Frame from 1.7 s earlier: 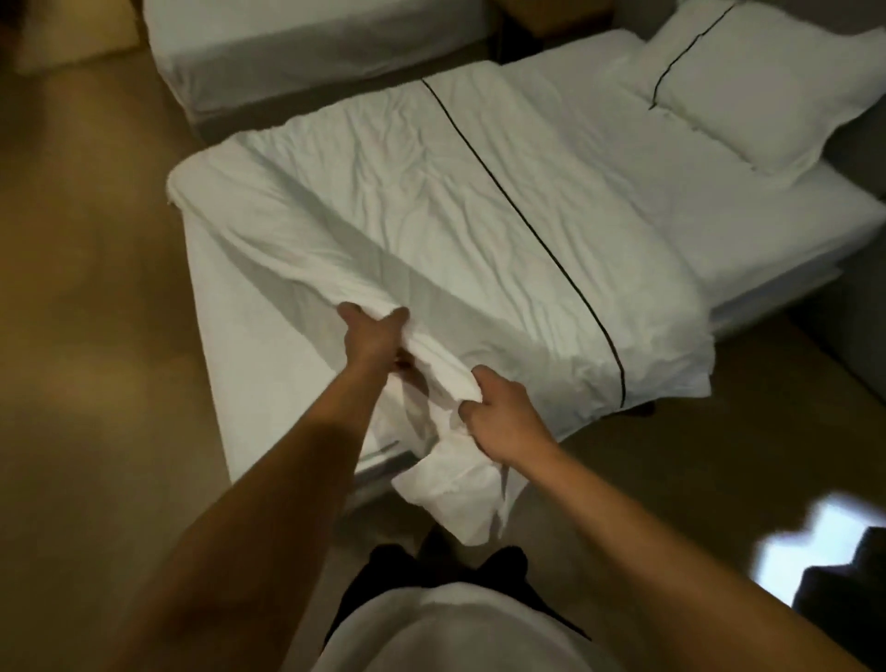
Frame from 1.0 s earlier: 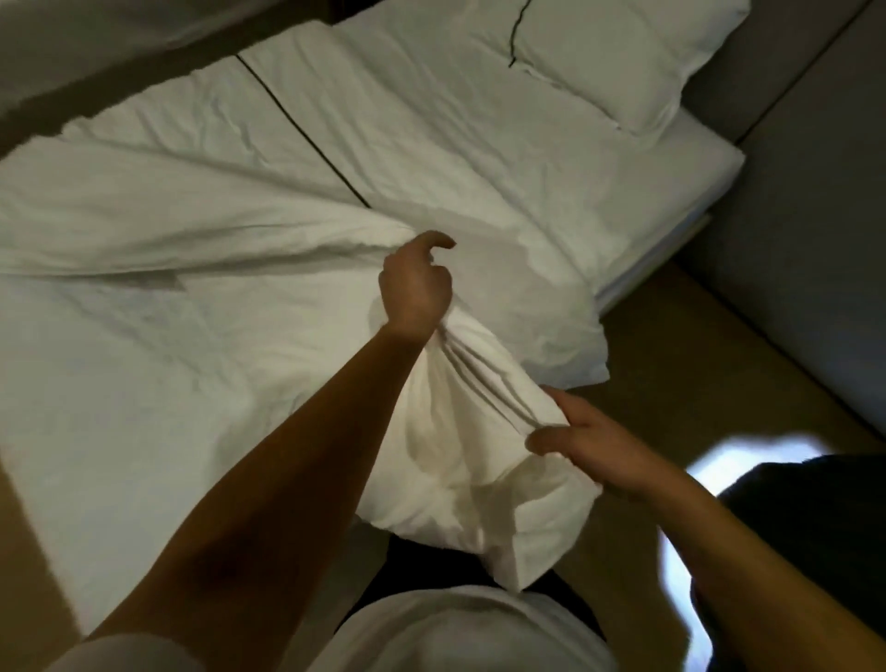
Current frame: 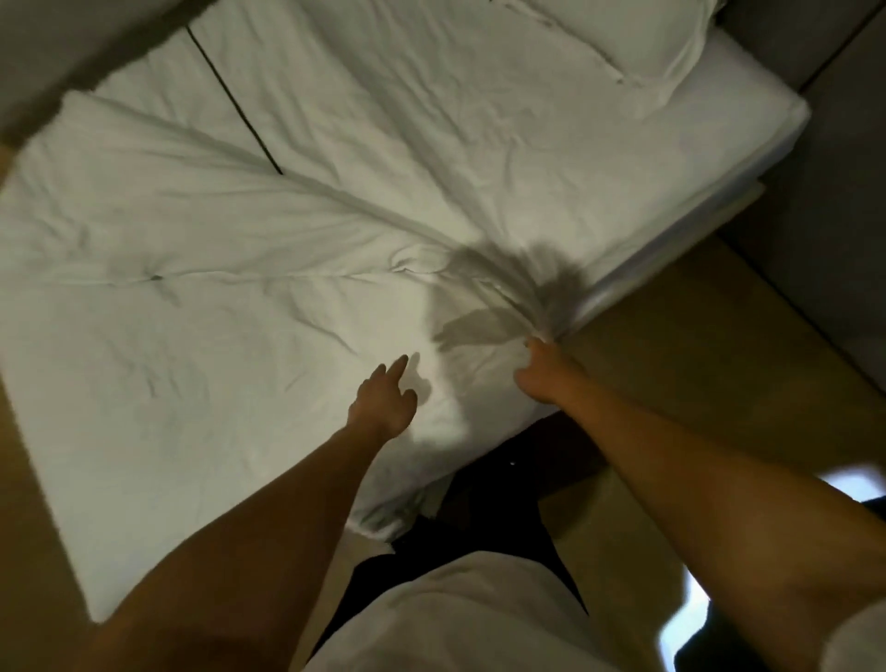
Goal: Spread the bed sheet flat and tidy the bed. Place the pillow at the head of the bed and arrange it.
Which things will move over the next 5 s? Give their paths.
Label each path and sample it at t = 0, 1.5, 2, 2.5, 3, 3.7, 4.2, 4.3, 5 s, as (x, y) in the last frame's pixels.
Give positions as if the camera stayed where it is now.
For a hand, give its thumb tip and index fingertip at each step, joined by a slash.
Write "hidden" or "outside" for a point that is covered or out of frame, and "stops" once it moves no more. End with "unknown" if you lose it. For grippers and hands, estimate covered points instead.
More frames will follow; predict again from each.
white duvet with black stripe: (305, 222) (155, 160) stops
left hand: (412, 390)/(400, 358) outside outside outside outside outside outside outside outside
right hand: (514, 368)/(529, 339) outside outside outside outside outside outside outside outside

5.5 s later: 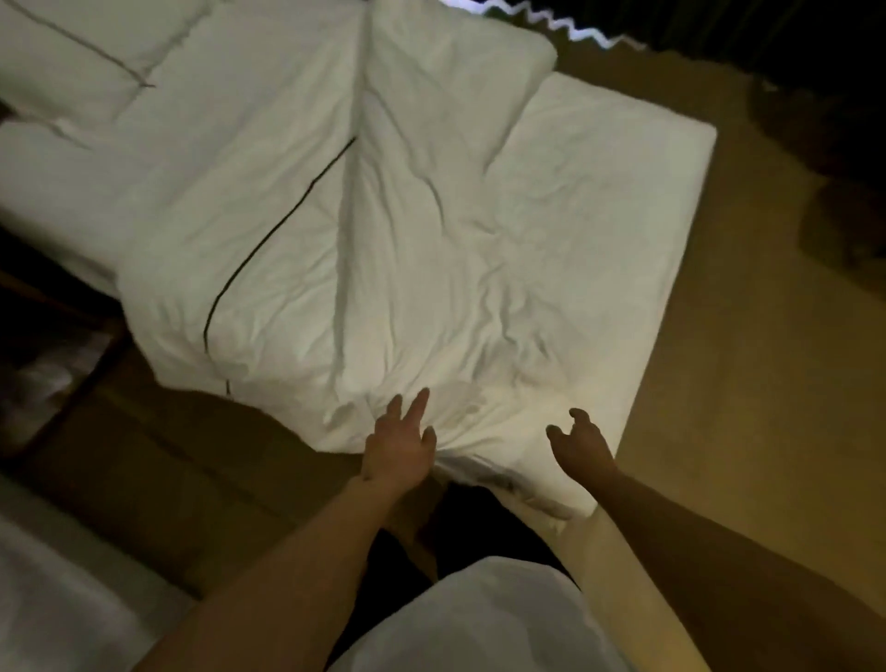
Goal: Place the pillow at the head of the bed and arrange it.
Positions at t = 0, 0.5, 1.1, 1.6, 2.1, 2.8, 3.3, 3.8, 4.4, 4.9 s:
white duvet with black stripe: (360, 236) (360, 236) (372, 238) (315, 205) (290, 221) (298, 223) (323, 230) (323, 230) (323, 230) (308, 270)
left hand: (431, 424)/(422, 386) (479, 364)/(475, 337) (478, 305)/(470, 296) (243, 290)/(233, 229) outside outside outside outside (69, 340)/(109, 318) (291, 397)/(322, 389)
right hand: (551, 428)/(571, 414) (553, 346)/(573, 330) (493, 327)/(500, 319) (233, 329)/(234, 301) (37, 341)/(69, 319) outside outside outside/(11, 355) (108, 421)/(132, 423) (286, 459)/(274, 461)

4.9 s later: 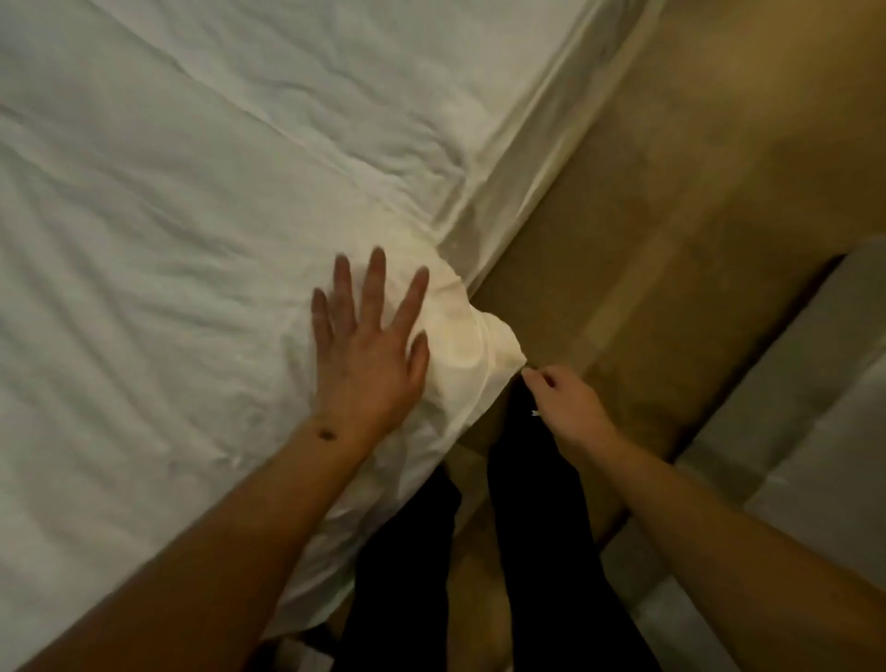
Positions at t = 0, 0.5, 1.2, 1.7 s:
white duvet with black stripe: (180, 333) (248, 353) (221, 342) (252, 345)
left hand: (423, 336)/(417, 269) (415, 309)/(414, 266) (415, 313)/(413, 270) (437, 408)/(443, 368)
right hand: (524, 366)/(521, 390) (497, 319)/(490, 330) (516, 366)/(519, 380) (430, 330)/(453, 249)

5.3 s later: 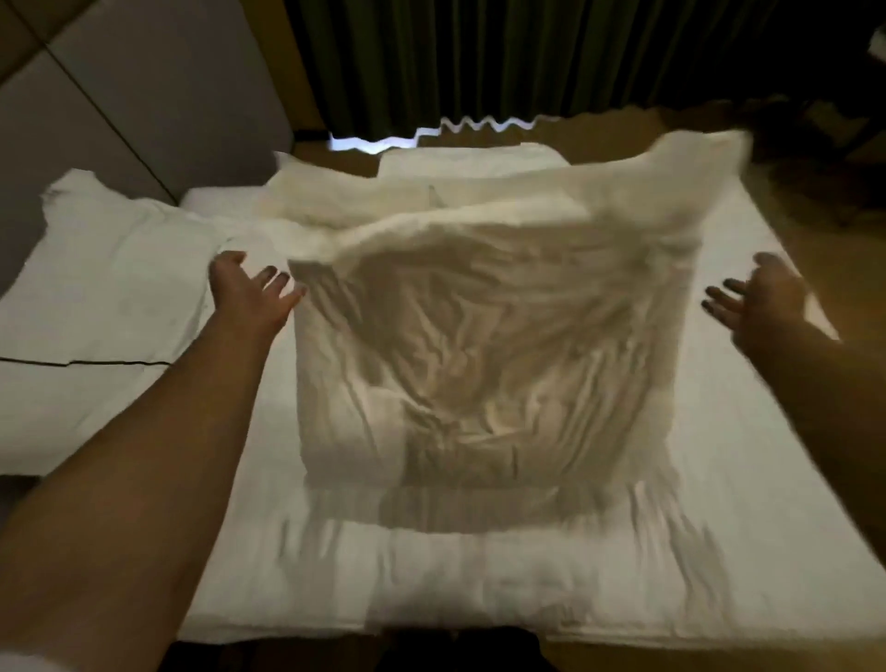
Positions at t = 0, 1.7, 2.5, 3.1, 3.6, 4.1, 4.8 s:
white duvet with black stripe: (491, 333) (482, 311) (481, 526) (494, 469) (493, 381) (493, 312) (469, 314)
left hand: (256, 257)/(278, 259) (301, 404)/(289, 400) outside (151, 655)/(141, 618) unknown
right hand: (753, 251)/(744, 250) (676, 396)/(688, 390) outside (859, 671)/(856, 648) unknown

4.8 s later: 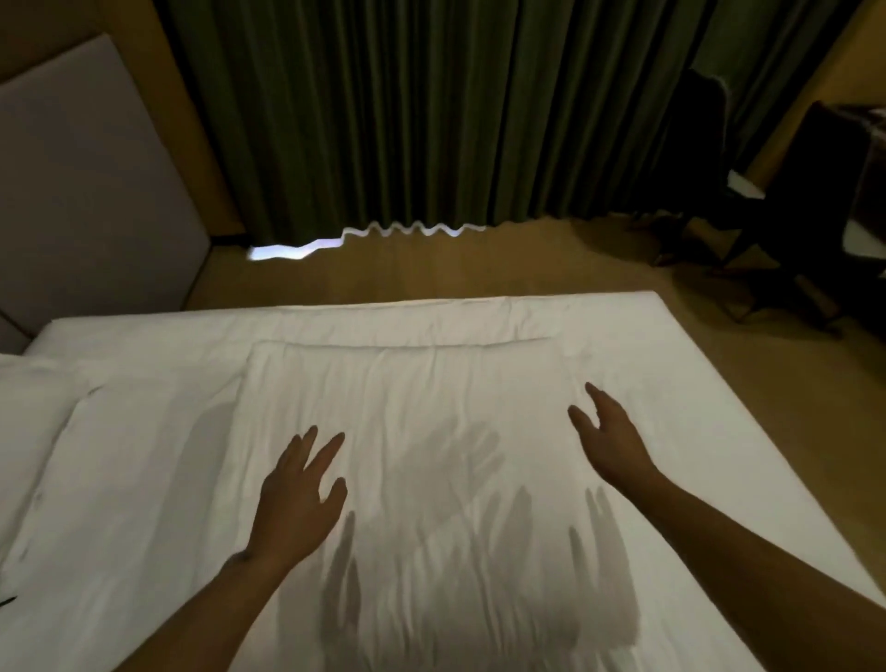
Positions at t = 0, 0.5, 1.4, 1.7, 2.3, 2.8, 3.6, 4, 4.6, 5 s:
white duvet with black stripe: (408, 499) (408, 499) (408, 499) (408, 499) (408, 499) (418, 521) (424, 494) (424, 494) (420, 487) (405, 489)
left hand: (342, 479)/(336, 437) (370, 444)/(365, 412) (356, 464)/(347, 437) (361, 509)/(350, 482) outside/(320, 601) outside/(225, 642) outside/(315, 609) (389, 536)/(388, 502) (236, 489)/(241, 489) (236, 517)/(244, 513)
right hand: (571, 409)/(587, 388) (499, 413)/(514, 378) (478, 425)/(497, 400) (473, 475)/(484, 451) (435, 662)/(416, 582) outside/(646, 621) (429, 631)/(446, 565) (393, 524)/(399, 489) (472, 443)/(477, 417) (402, 456)/(414, 421)

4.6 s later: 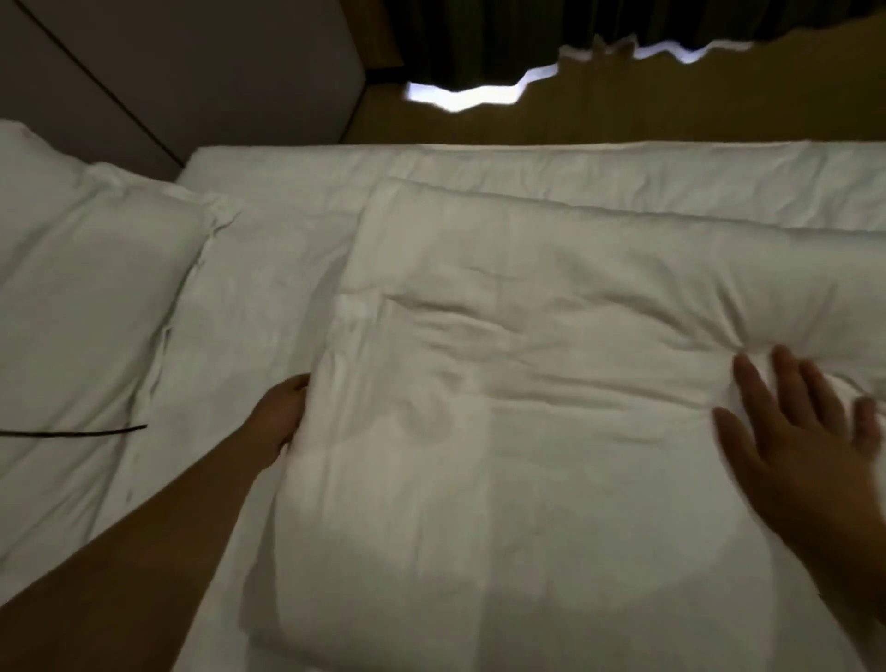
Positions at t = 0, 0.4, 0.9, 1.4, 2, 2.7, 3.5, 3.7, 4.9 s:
white duvet with black stripe: (581, 436) (558, 433) (563, 440) (563, 440) (563, 440) (526, 414) (551, 385) stops
left hand: (327, 383)/(335, 383) (307, 433)/(318, 431) (253, 408)/(239, 369) (456, 357)/(443, 302) (493, 265)/(484, 239) (428, 231)/(411, 249) (123, 457)/(105, 421) outside outside
right hand: (725, 415)/(744, 365) (579, 412)/(614, 351) (543, 410)/(561, 354) (728, 370)/(761, 309) (752, 265)/(782, 247) (739, 247)/(758, 267) (272, 359)/(301, 307) (66, 417)/(105, 370) outside

